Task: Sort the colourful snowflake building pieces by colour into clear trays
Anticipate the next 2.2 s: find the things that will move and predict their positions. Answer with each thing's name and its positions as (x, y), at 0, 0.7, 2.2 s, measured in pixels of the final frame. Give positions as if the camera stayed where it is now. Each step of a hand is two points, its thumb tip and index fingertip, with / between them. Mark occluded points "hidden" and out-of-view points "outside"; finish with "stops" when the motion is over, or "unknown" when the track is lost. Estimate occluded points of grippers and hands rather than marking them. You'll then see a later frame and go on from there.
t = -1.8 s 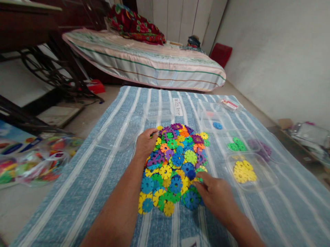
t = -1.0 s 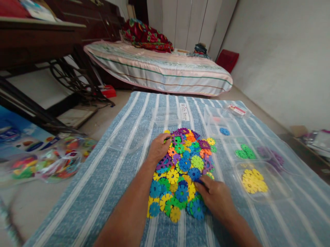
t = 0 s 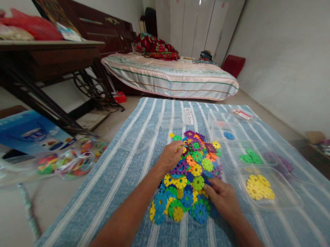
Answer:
dark blue snowflake piece: (208, 181) (202, 176) (137, 140)
left hand: (182, 147)/(186, 147) (185, 165)/(184, 161) (133, 139)/(136, 136)
right hand: (204, 186)/(206, 193) (198, 179)/(202, 188) (215, 160)/(214, 157)

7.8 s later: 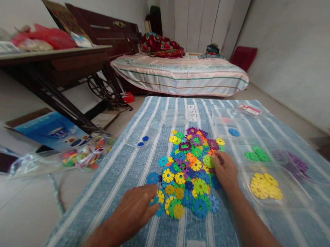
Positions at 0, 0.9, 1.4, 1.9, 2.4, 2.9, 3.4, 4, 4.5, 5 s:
light blue snowflake piece: (163, 162) (166, 148) (181, 117) (190, 117) (198, 118) stops
left hand: (155, 204)/(155, 203) (170, 149)/(165, 153) (178, 124)/(179, 120) (193, 123)/(194, 121) (194, 122)/(194, 122) (187, 122)/(188, 122) (163, 160)/(165, 162) (160, 168)/(161, 166) (165, 158)/(163, 158) unknown

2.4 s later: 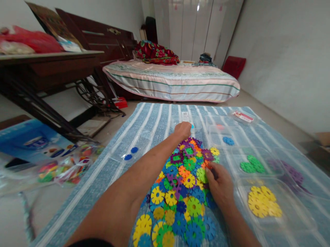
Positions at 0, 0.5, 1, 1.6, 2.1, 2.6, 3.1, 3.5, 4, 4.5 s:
linked purple snowflake pieces: hidden (177, 186) (177, 186) (177, 186) (177, 186) (177, 186) (177, 186) (175, 177) (241, 154) (320, 191)
left hand: (188, 131)/(189, 131) (181, 132)/(182, 131) (154, 176)/(156, 178) (151, 185)/(152, 182) (156, 174)/(154, 174) unknown

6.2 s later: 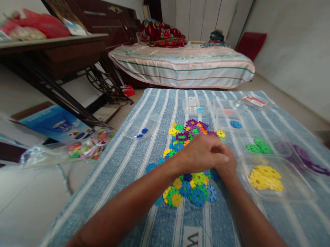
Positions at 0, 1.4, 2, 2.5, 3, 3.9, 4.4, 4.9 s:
dark blue snowflake piece: hidden (142, 132) (145, 139) stops
yellow snowflake piece: hidden (155, 189) (155, 189) (155, 189) (158, 189) (267, 172) stops
small dark yellow snowflake piece: hidden (168, 183) (168, 183) (168, 183) (168, 183) (171, 182) (172, 181) (177, 178)
left hand: (227, 160)/(228, 162) (143, 128)/(143, 130) (153, 164)/(153, 168) (150, 197)/(158, 189) (152, 192)/(151, 191) (257, 165)/(251, 162) (170, 183)/(170, 184) (178, 181)/(173, 185)

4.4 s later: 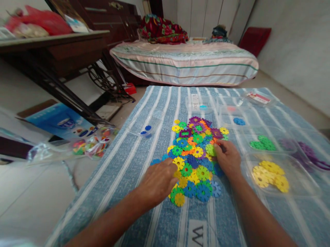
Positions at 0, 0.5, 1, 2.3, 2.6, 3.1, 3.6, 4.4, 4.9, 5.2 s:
small dark yellow snowflake piece: (176, 176) (181, 173) (278, 180) (278, 180) hidden hidden hidden hidden hidden hidden
small dark yellow snowflake piece: (179, 200) (179, 200) (179, 200) (179, 200) (183, 201) (189, 199) (287, 184) stops
green snowflake piece: (176, 196) (176, 196) (176, 196) (176, 196) (176, 196) (176, 196) (176, 196) (179, 198) (273, 138) hidden
left hand: (175, 178)/(174, 178) (183, 176)/(178, 180) (230, 167)/(227, 170) (220, 178)/(219, 182) (181, 204)/(183, 198) (187, 198)/(184, 200) (233, 179)/(234, 183) (177, 198)/(176, 199) (261, 137)/(262, 133) (207, 157)/(207, 161)

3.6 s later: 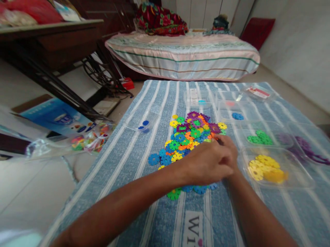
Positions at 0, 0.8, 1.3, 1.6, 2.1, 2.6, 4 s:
green snowflake piece: (174, 193) (175, 191) (271, 131) hidden hidden hidden hidden
left hand: (227, 172)/(228, 176) (173, 191)/(172, 192) (257, 131)/(259, 127) (203, 152)/(203, 156) (171, 193)/(172, 186) (173, 189)/(167, 193) (221, 150)/(226, 153)

